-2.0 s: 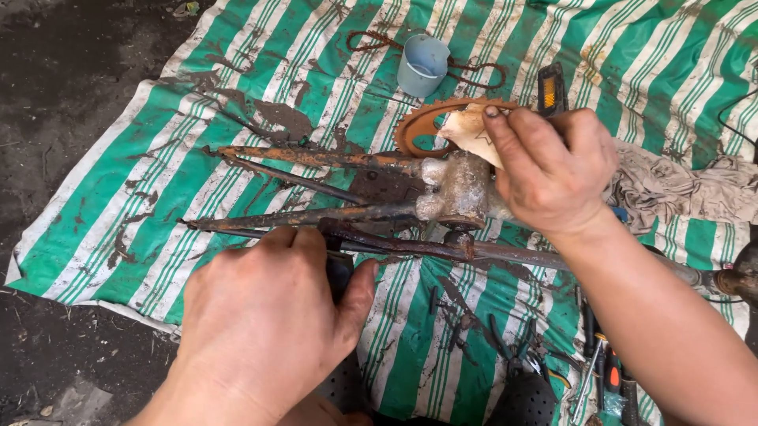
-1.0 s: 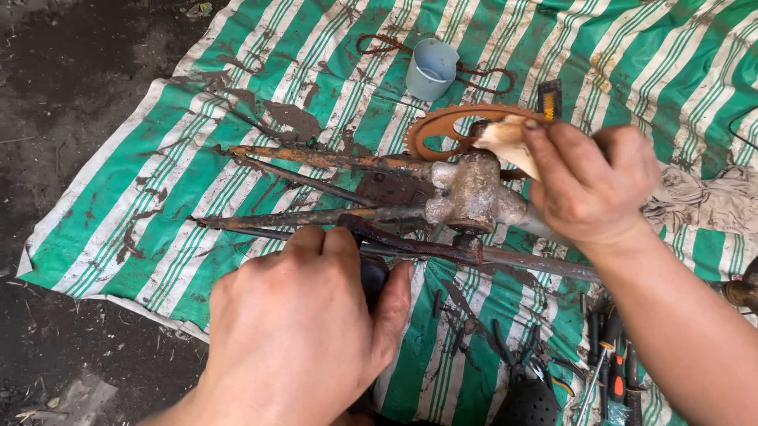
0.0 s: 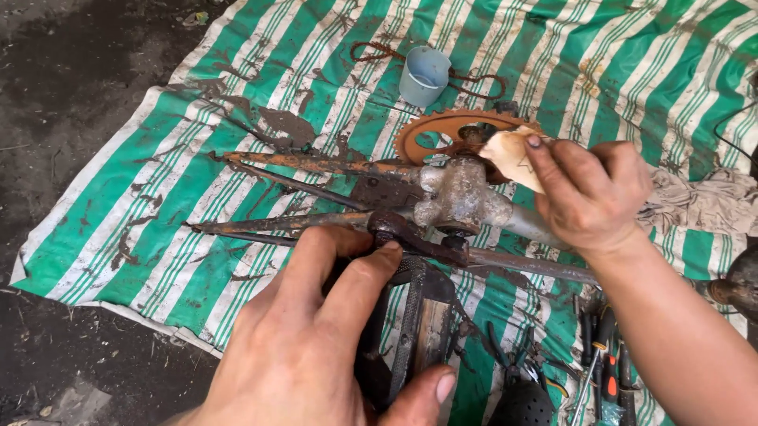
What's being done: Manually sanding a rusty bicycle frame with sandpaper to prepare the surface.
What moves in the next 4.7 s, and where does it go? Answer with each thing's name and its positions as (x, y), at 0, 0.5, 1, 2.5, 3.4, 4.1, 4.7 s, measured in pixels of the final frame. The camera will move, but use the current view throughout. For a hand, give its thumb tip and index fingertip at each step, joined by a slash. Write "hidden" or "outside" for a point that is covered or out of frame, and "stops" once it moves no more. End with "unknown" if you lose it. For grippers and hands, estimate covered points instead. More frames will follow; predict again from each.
folded piece of sandpaper: (513, 157) (493, 148) (471, 141) (462, 138) (454, 139) (447, 134) (482, 139)
rusty bicycle crankset with black pedals: (468, 142) (469, 135) (457, 133) (442, 136) (435, 133) (436, 135) (455, 134)
left hand: (449, 378)/(398, 243) (448, 363)/(398, 245) (455, 359)/(406, 245) (511, 387)/(446, 252) (544, 396)/(473, 258) (570, 396)/(492, 258) (580, 380)/(606, 347)
right hand: (535, 146)/(539, 136) (516, 139)/(519, 127) (494, 128)/(498, 118) (482, 122)/(486, 117) (478, 131)/(474, 116) (474, 133)/(462, 116) (510, 138)/(499, 127)

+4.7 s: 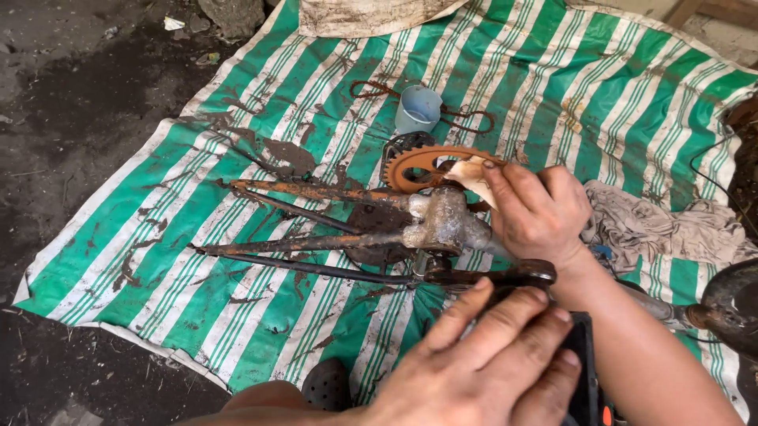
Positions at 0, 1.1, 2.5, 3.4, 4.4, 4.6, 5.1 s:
folded piece of sandpaper: (471, 175) (485, 177) (613, 173) (499, 196) (669, 159) (595, 155) (597, 191)
left hand: (554, 385)/(576, 357) (567, 393)/(585, 363) outside (545, 380)/(472, 331) (534, 383)/(470, 314) (531, 385)/(470, 317) (518, 380)/(456, 307)
right hand: (495, 175)/(486, 165) (507, 183)/(501, 172) (614, 194)/(608, 167) (499, 215)/(510, 181) (638, 189)/(670, 141) (603, 207)/(569, 151) (597, 216)/(598, 173)

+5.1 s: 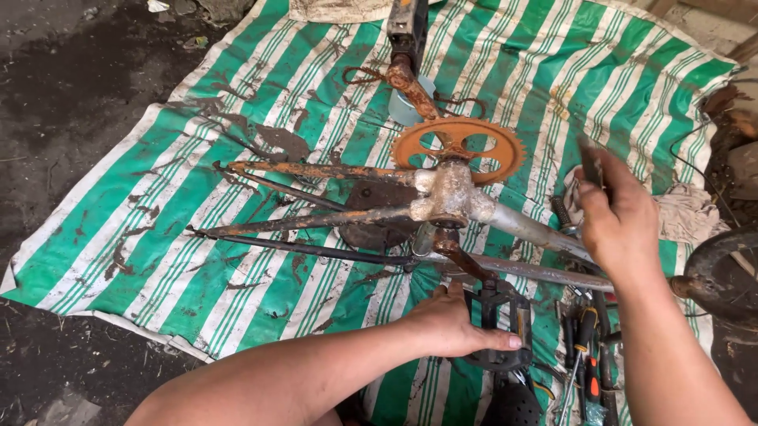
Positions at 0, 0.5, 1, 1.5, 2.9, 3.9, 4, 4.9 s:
folded piece of sandpaper: (590, 163) (502, 182) (491, 160) (478, 153) (490, 170) (553, 198) (549, 210) (484, 156)
left hand: (522, 338)/(457, 280) (523, 338)/(461, 273) (549, 344)/(488, 284) (563, 336)/(508, 293) (446, 331)/(415, 282) (414, 329)/(382, 302) (404, 322)/(369, 298) (343, 298)/(329, 267)
right hand: (590, 187)/(590, 147) (508, 211)/(512, 172) (516, 173)/(505, 142) (504, 148)/(489, 128) (513, 174)/(502, 149) (562, 224)/(559, 199) (536, 225)/(554, 203) (513, 160)/(496, 135)

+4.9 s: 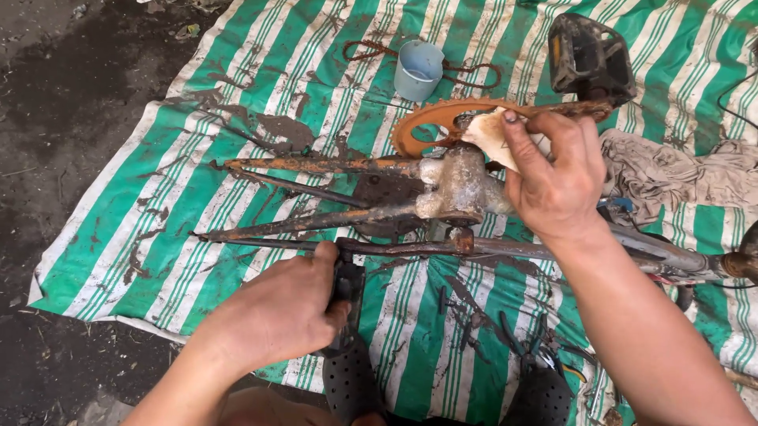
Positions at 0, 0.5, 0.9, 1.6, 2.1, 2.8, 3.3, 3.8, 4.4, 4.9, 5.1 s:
folded piece of sandpaper: (495, 137) (530, 166) (589, 283) (591, 305) (560, 295) (507, 174) (489, 159) (508, 152) (514, 151) (519, 159) (522, 161)
rusty bicycle crankset with black pedals: (457, 130) (469, 131) (473, 138) (473, 138) (473, 138) (473, 138) (458, 134) (464, 131) (462, 131) (477, 134) (488, 137)
left hand: (343, 308)/(327, 272) (384, 301)/(314, 258) (574, 304)/(572, 235) (610, 309)/(596, 283) (557, 273)/(544, 280) (481, 202)/(451, 189) (379, 256)/(332, 248) (391, 279)/(335, 250) (351, 304)/(331, 293) (381, 323)/(301, 286) (443, 388)/(324, 246)
right hand: (530, 139)/(509, 111) (540, 180)/(541, 151) (586, 271)/(559, 251) (591, 282)/(608, 276) (563, 258)/(562, 277) (516, 153)/(533, 136) (516, 130)/(515, 148) (529, 127)/(524, 145) (530, 132)/(515, 136) (528, 144)/(525, 134) (532, 152)/(526, 139)

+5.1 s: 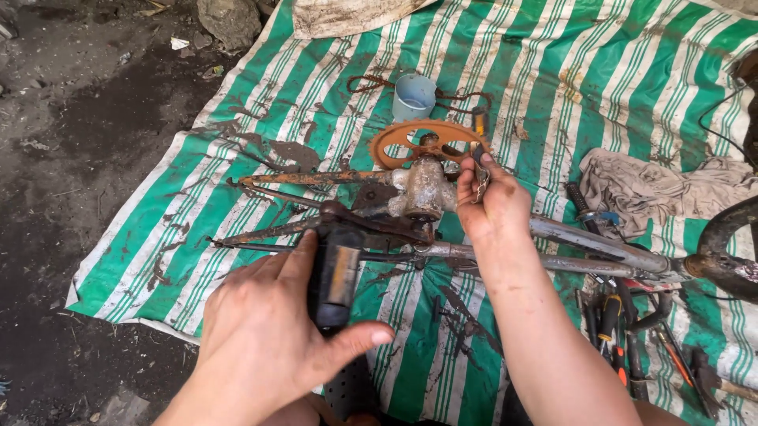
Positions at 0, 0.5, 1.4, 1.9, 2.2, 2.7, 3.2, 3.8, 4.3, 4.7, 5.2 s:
folded piece of sandpaper: (480, 172) (479, 176) (468, 173) (481, 180) (485, 183) (502, 195) (507, 200) (551, 173) (555, 199) (509, 196) (471, 164)
rusty bicycle crankset with black pedals: (429, 148) (434, 149) (445, 144) (434, 146) (434, 146) (426, 160) (431, 152) stops
left hand: (389, 332)/(305, 230) (525, 404)/(440, 241) (520, 382)/(429, 237) (572, 331)/(562, 282) (560, 314)/(558, 297) (555, 331)/(572, 315) (516, 320)/(501, 284) (471, 281)/(460, 240) (544, 348)/(564, 340) (369, 330)/(313, 212) (335, 273)/(319, 230)
right hand: (487, 164)/(482, 153) (486, 168)/(480, 154) (472, 152)/(472, 148) (481, 156)/(476, 156) (481, 159)/(471, 158) (488, 174)/(480, 166) (507, 198)/(512, 177) (552, 179)/(574, 177) (534, 206)/(560, 191) (500, 215)/(508, 197) (457, 172)/(464, 163)

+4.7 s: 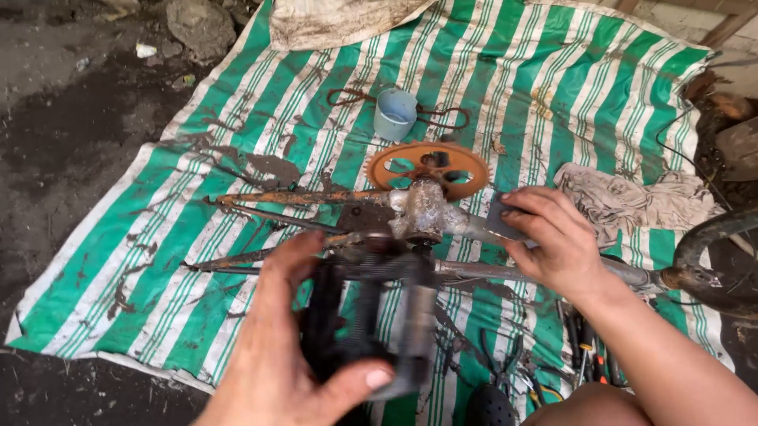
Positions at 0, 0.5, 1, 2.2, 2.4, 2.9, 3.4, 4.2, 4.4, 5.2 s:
folded piece of sandpaper: (507, 215) (467, 182) (467, 177) (441, 174) (442, 172) (436, 173) (421, 163) (490, 217) (493, 212) (452, 169)
left hand: (382, 372)/(311, 239) (332, 303)/(309, 252) (336, 305)/(324, 251) (352, 306)/(316, 237) (349, 307)/(311, 235) (351, 313)/(300, 237) (346, 308)/(303, 235) (349, 282)/(297, 210) (349, 293)/(305, 221) (353, 311)/(320, 230)
right hand: (498, 235)/(506, 216) (452, 190)/(461, 182) (458, 181)/(469, 180) (446, 147)/(467, 170) (447, 147)/(470, 167) (434, 144)/(459, 165) (419, 137)/(450, 155) (487, 231)/(498, 206) (482, 223)/(506, 198) (458, 178)/(446, 173)

